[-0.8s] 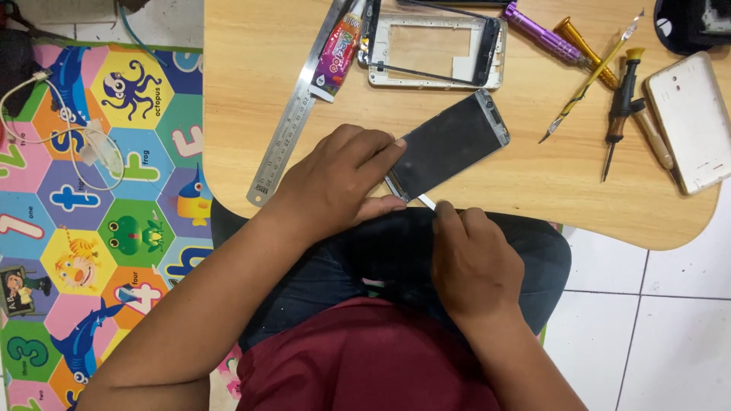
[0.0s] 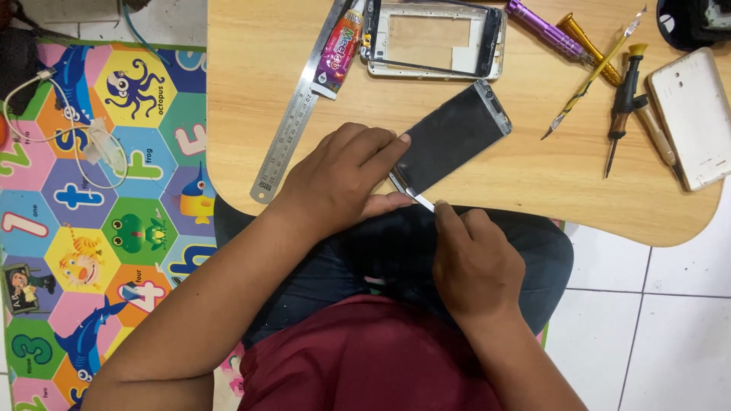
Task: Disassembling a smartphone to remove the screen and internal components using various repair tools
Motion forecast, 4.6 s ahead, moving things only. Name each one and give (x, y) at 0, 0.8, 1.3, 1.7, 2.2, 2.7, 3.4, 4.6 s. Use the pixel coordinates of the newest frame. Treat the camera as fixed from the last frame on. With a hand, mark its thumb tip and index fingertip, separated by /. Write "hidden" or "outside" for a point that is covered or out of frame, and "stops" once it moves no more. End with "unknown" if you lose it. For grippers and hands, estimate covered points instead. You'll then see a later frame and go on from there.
black smartphone screen panel: (449, 138) (447, 136) (446, 132) (447, 132) (446, 138) (444, 143) (448, 147) (438, 162)
metal tweezers: (455, 221) (457, 222) (462, 218) (462, 214) (462, 215) (473, 208) (527, 194) (554, 161)
left hand: (413, 200)/(407, 137) (411, 201)/(409, 134) (413, 198)/(404, 149) (424, 194)/(413, 139) (423, 196)/(422, 130) (418, 195)/(422, 130) (415, 196)/(425, 125) (438, 203)/(443, 123)
right hand: (446, 218)/(443, 204) (444, 212)/(442, 194) (452, 208)/(449, 192) (448, 207)/(444, 191) (445, 209)/(441, 194) (471, 209)/(461, 194) (511, 167)/(512, 163) (530, 148)/(520, 146)

